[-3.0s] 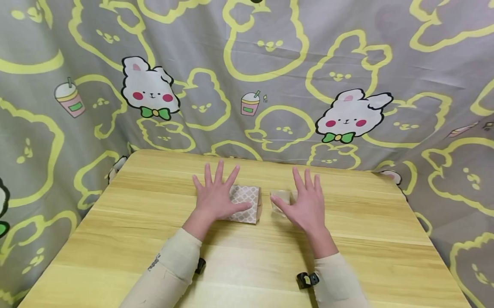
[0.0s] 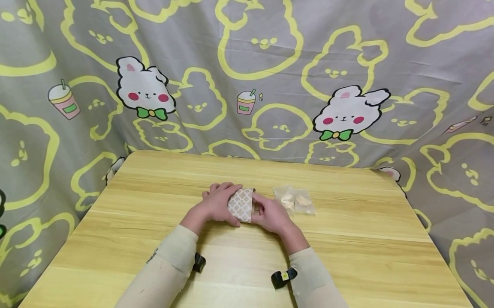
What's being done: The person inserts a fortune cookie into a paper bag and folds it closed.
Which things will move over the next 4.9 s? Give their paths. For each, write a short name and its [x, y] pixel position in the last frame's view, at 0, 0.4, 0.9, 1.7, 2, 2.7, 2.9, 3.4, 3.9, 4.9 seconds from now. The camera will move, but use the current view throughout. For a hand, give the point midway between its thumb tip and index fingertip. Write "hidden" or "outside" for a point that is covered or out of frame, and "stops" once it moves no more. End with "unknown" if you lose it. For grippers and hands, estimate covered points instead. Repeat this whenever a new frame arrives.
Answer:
right hand: [247, 208] [252, 204] [253, 204] [280, 197] [289, 196] [288, 198] [288, 198] [291, 200] [286, 198] [286, 201]

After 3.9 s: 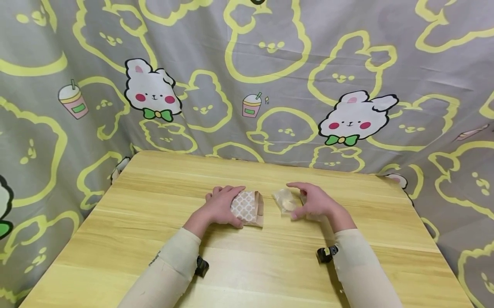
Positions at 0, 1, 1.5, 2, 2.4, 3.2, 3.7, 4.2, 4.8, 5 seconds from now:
fortune cookie in translucent wrapper: [287, 203] [287, 203] [287, 203] [287, 200] [282, 202] [272, 210] [267, 209] [269, 208] [266, 209] [265, 210]
right hand: [290, 202] [290, 205] [290, 206] [291, 203] [285, 205] [276, 212] [271, 212] [272, 210] [269, 210] [267, 211]

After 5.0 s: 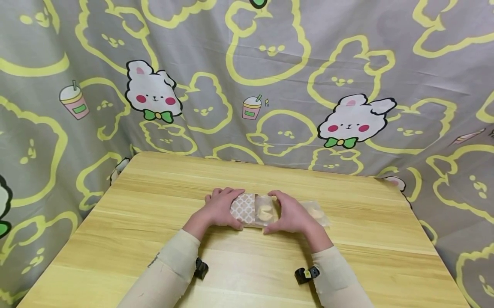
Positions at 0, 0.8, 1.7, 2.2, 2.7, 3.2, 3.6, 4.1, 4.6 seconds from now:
right hand: [267, 213] [260, 214] [254, 225] [291, 214] [322, 210] [323, 213] [321, 214] [323, 215] [319, 215]

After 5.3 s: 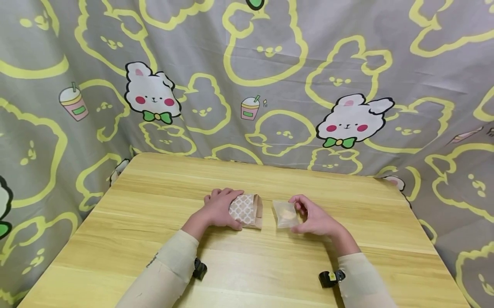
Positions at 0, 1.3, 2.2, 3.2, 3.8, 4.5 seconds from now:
fortune cookie in translucent wrapper: [286, 214] [260, 209] [260, 210] [257, 210] hidden hidden
right hand: [292, 219] [261, 215] [260, 215] [262, 224] [251, 225] [264, 210]

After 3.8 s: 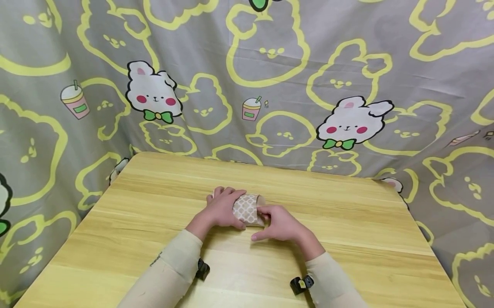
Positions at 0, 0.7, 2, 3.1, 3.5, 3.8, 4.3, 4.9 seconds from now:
patterned brown paper bag: [237, 210] [240, 215] [260, 209] [264, 212] [264, 213] [264, 214] stops
left hand: [246, 210] [248, 208] [248, 191] [260, 208] [263, 209] [262, 210] [265, 214] [265, 215]
right hand: [252, 225] [265, 210] [274, 202] [276, 206] [276, 211] [275, 211] [271, 213] [269, 215]

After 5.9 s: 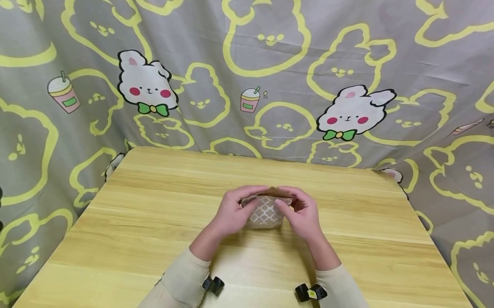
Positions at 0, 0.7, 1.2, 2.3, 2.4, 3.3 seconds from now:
left hand: [264, 196] [257, 197] [267, 203] [262, 200] [263, 202] [249, 200]

